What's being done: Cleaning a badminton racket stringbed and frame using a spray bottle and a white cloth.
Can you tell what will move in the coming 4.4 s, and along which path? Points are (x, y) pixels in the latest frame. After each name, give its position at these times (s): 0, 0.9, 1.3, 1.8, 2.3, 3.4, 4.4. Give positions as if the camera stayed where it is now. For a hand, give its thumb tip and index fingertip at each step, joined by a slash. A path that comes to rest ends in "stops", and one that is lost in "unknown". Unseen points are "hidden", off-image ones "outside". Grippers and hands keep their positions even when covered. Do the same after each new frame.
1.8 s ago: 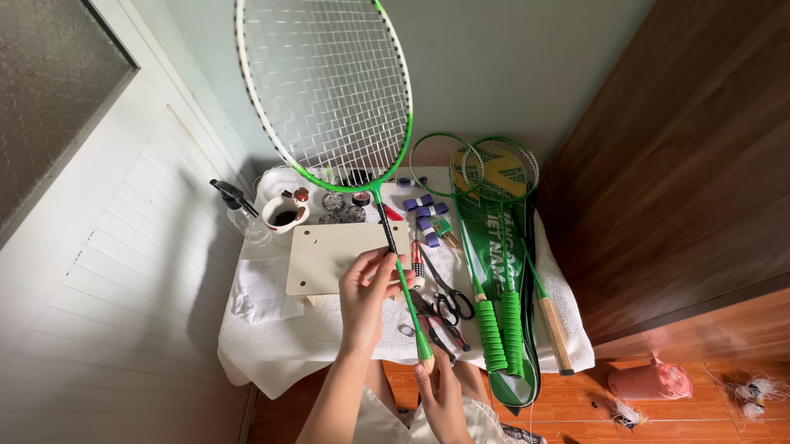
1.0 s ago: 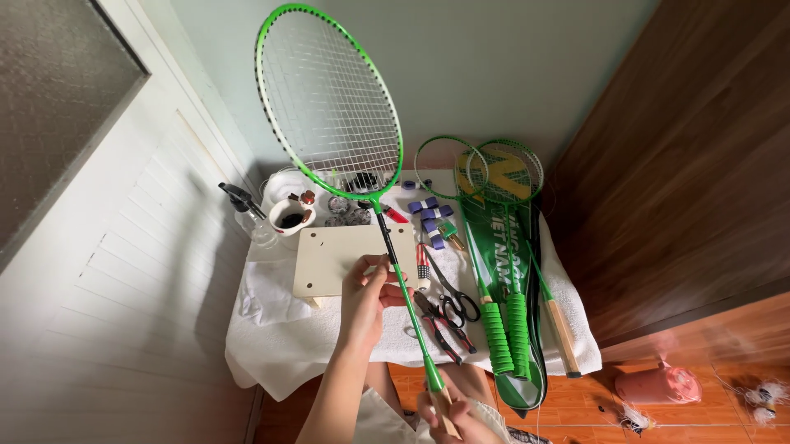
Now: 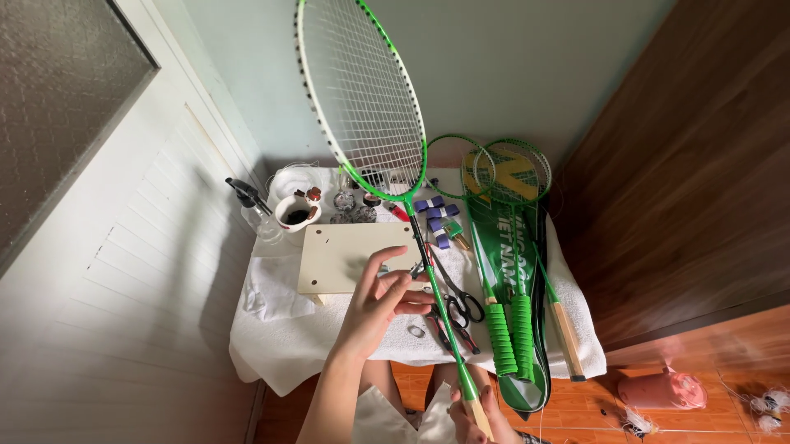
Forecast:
green and white badminton racket: (407, 202) (403, 210) (389, 207) (387, 209) (380, 213) (409, 207) (396, 211)
black tape strip: (421, 250) (417, 254) (404, 254) (402, 253) (391, 251) (414, 250) (404, 255)
left hand: (405, 278)/(406, 254) (423, 297)/(416, 258) (403, 275)/(401, 249) (412, 284)/(403, 277) (389, 268)/(394, 265) (409, 268)/(411, 249) (403, 276)/(411, 266)
right hand: (492, 389)/(456, 399) (490, 395)/(457, 409) (481, 391)/(446, 404) (479, 393)/(443, 402) (441, 366)/(426, 355) (455, 370)/(427, 372) (448, 375)/(421, 378)

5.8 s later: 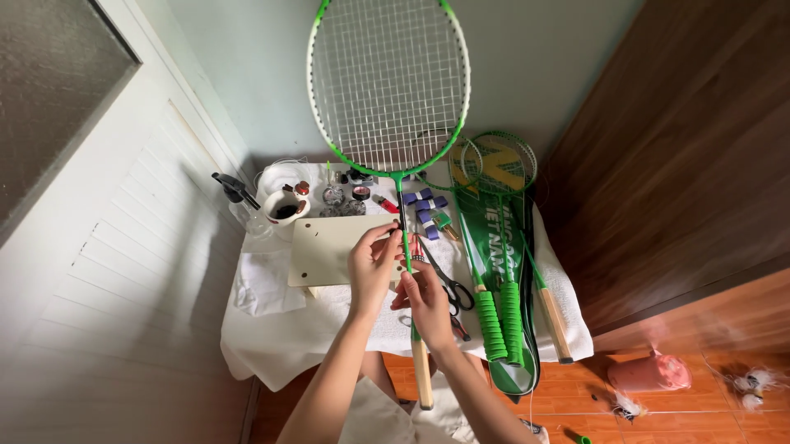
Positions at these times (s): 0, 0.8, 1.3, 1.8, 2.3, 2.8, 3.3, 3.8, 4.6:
green and white badminton racket: (397, 179) (394, 202) (406, 208) (399, 210) (408, 212) (428, 215) (425, 212) (428, 211) (439, 205)
black tape strip: (402, 222) (402, 235) (412, 246) (409, 248) (417, 247) (431, 249) (429, 245) (429, 248) (439, 247)
left hand: (397, 236)/(398, 226) (396, 246)/(401, 243) (407, 263)/(405, 240) (412, 261)/(405, 257) (411, 254)/(411, 258) (423, 259)/(422, 256) (419, 264)/(413, 262) (421, 278)/(417, 236) (432, 268)/(435, 252)
right hand: (404, 277)/(403, 264) (425, 290)/(406, 289) (436, 302)/(414, 300) (431, 300)/(412, 290) (428, 291)/(425, 296) (445, 283)/(427, 296) (447, 285)/(428, 295) (449, 284)/(429, 296) (453, 283)/(436, 293)

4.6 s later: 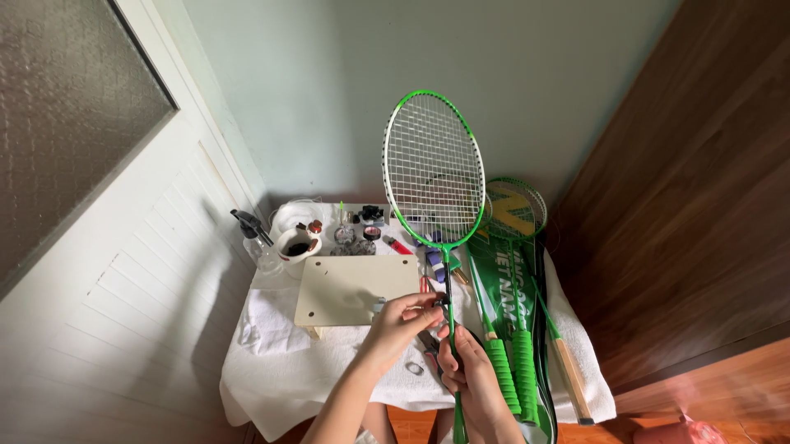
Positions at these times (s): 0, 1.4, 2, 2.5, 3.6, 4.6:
green and white badminton racket: (446, 250) (435, 252) (428, 257) (446, 255) (434, 255) (425, 257)
left hand: (438, 314)/(441, 297) (437, 308)/(431, 298) (430, 301)/(432, 303) (424, 303)/(434, 298) (429, 306)/(435, 294) (419, 295)/(422, 296)
right hand: (460, 329)/(442, 340) (457, 332)/(434, 341) (437, 337)/(427, 334) (460, 331)/(444, 349) (439, 340)/(426, 326) (449, 332)/(434, 330)

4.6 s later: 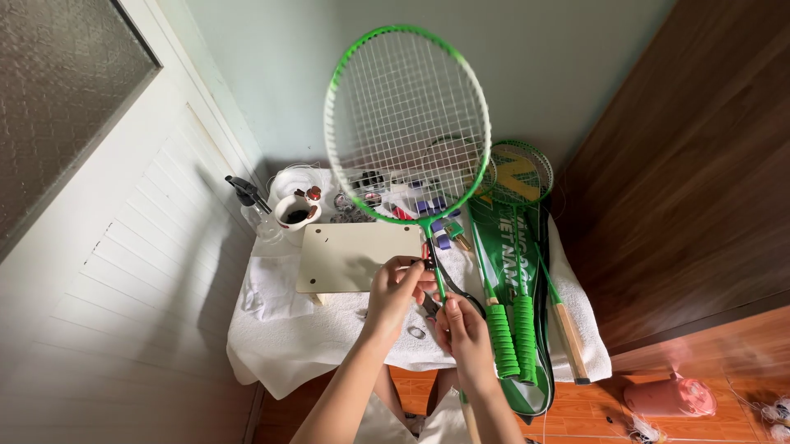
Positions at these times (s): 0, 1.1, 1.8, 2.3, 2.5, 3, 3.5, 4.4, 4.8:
green and white badminton racket: (426, 224) (469, 214) (445, 221) (438, 225) (434, 225) (433, 223) (431, 233) (441, 237) (456, 233)
black tape strip: (432, 259) (470, 250) (445, 262) (440, 260) (439, 258) (436, 262) (436, 260) (442, 264) (448, 266)
left hand: (419, 264)/(423, 265) (418, 259)/(425, 252) (426, 270)/(435, 254) (433, 265)/(436, 249) (432, 270)/(432, 256) (425, 265)/(432, 259) (432, 269)/(433, 269) (426, 274)/(433, 269) (420, 268)/(425, 255)
right hand: (450, 300)/(434, 299) (477, 296)/(456, 292) (466, 299)/(444, 300) (460, 301)/(438, 302) (460, 302)/(436, 304) (458, 301)/(435, 303) (458, 301)/(437, 300) (463, 306)/(441, 316) (473, 303)/(452, 312)

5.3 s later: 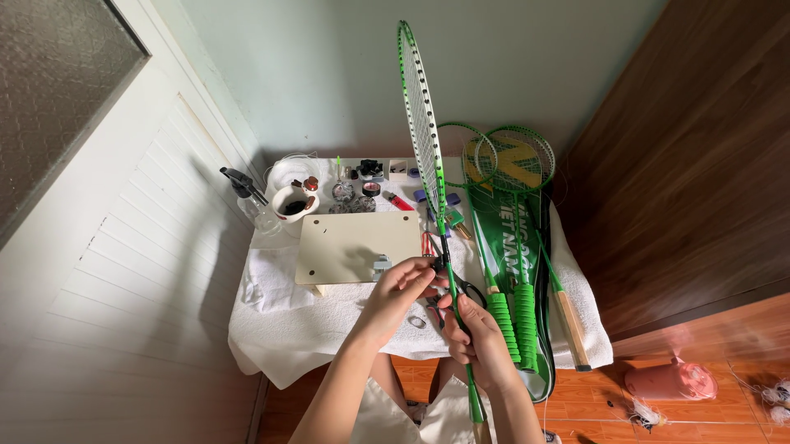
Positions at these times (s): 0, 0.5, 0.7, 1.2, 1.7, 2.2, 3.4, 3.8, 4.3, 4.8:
green and white badminton racket: (442, 227) (437, 229) (428, 233) (427, 232) (412, 231) (398, 230) (413, 230) (408, 231) (418, 230) (418, 227)
black tape strip: (441, 261) (436, 262) (429, 262) (428, 260) (418, 257) (406, 254) (419, 251) (416, 258) (420, 264) (424, 254)
left hand: (429, 272)/(439, 268) (434, 277)/(431, 271) (435, 272)/(422, 273) (424, 271)/(435, 264) (420, 264)/(421, 270) (403, 261)/(407, 271) (417, 262)/(412, 251) (416, 271)/(410, 262) (411, 263)/(417, 269) (422, 266)/(425, 269)
right hand: (465, 297)/(444, 308) (461, 298)/(441, 310) (455, 303)/(435, 313) (454, 300)/(433, 311) (446, 302)/(426, 313) (430, 298)/(413, 300) (441, 290)/(422, 295) (440, 293)/(421, 306) (448, 297)/(426, 304) (448, 294)/(423, 298)

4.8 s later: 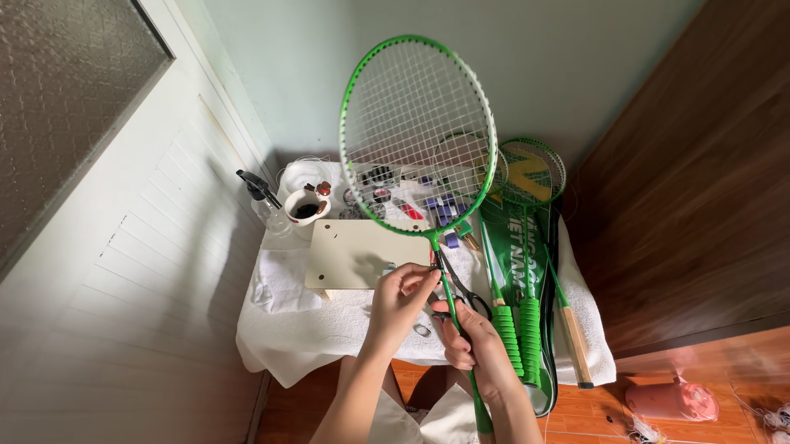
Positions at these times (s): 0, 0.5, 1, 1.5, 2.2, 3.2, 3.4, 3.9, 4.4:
left hand: (436, 277)/(439, 280) (426, 279)/(430, 283) (423, 274)/(425, 285) (430, 292)/(433, 273) (433, 284)/(437, 269) (436, 283)/(436, 286) (433, 279)/(430, 279) (421, 268)/(427, 275) (419, 264)/(430, 273)
right hand: (461, 306)/(435, 309) (453, 307)/(435, 314) (456, 305)/(441, 320) (466, 297)/(446, 308) (460, 303)/(443, 314) (451, 308)/(430, 316) (439, 308)/(433, 301) (445, 305)/(434, 312) (454, 300)/(439, 312)

